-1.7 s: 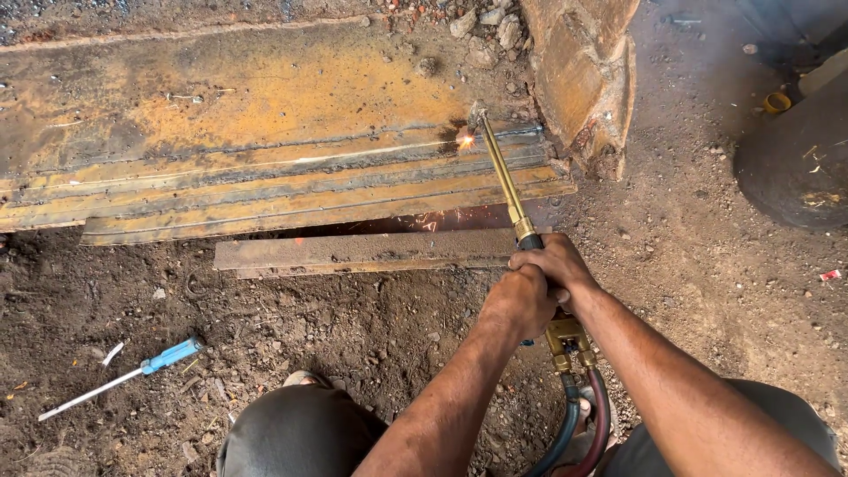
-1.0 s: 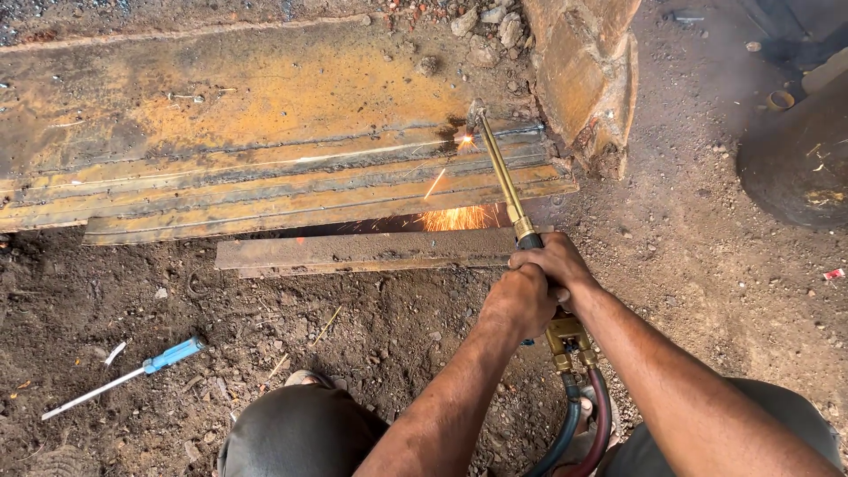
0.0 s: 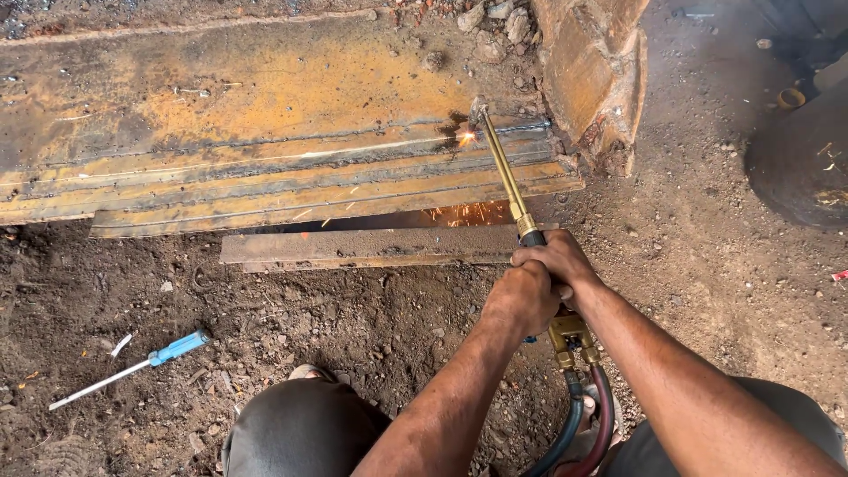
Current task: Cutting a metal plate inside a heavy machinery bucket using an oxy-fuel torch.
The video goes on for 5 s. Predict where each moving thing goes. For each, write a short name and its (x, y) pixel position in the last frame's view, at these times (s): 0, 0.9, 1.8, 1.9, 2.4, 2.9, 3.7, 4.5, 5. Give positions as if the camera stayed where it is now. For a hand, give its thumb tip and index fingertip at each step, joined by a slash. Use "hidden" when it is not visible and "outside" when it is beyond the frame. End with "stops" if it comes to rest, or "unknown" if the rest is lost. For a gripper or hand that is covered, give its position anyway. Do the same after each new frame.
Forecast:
brass oxy-fuel cutting torch with hoses: (531, 237) (528, 238) (527, 238) (527, 238) (525, 238) (525, 238) (547, 242) (674, 221) (627, 199)
left hand: (565, 293)/(538, 295) (563, 295)/(534, 298) (559, 293)/(530, 289) (558, 292)/(530, 288) (555, 294)/(528, 290) (557, 292)/(531, 293) (545, 357)/(523, 300) outside unknown
right hand: (519, 259)/(530, 260) (516, 261)/(526, 261) (514, 260)/(526, 262) (514, 259)/(526, 262) (512, 260)/(522, 262) (512, 258)/(526, 259) (509, 277)/(494, 250) (621, 235)/(606, 215) (591, 205)/(582, 203)

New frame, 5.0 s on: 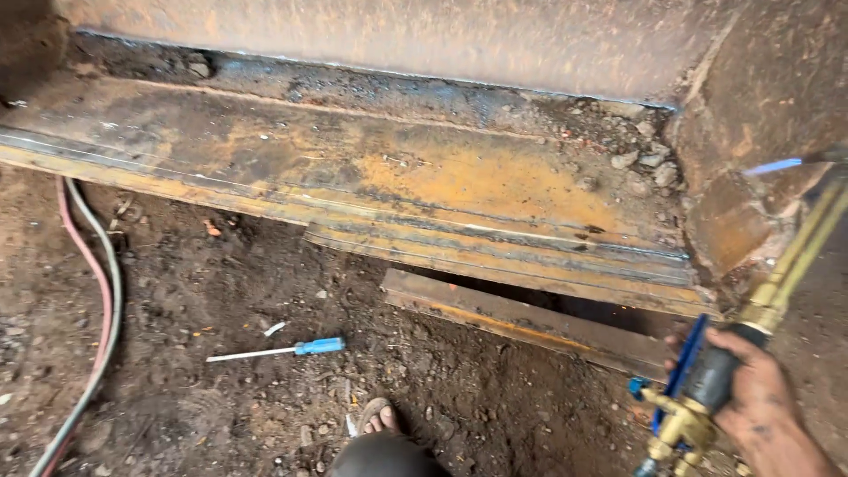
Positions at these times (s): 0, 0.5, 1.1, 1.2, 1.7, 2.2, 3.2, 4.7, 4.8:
brass oxy-fuel cutting torch with hoses: (746, 334) (607, 353) (593, 343) (600, 343) (600, 335) (598, 337) (582, 346) stops
right hand: (710, 330)/(697, 328) (579, 359)/(580, 356) (568, 352)/(567, 341) (575, 353)/(569, 342) (584, 346)/(571, 323) (581, 349)/(562, 328) (563, 356)/(561, 364) stops

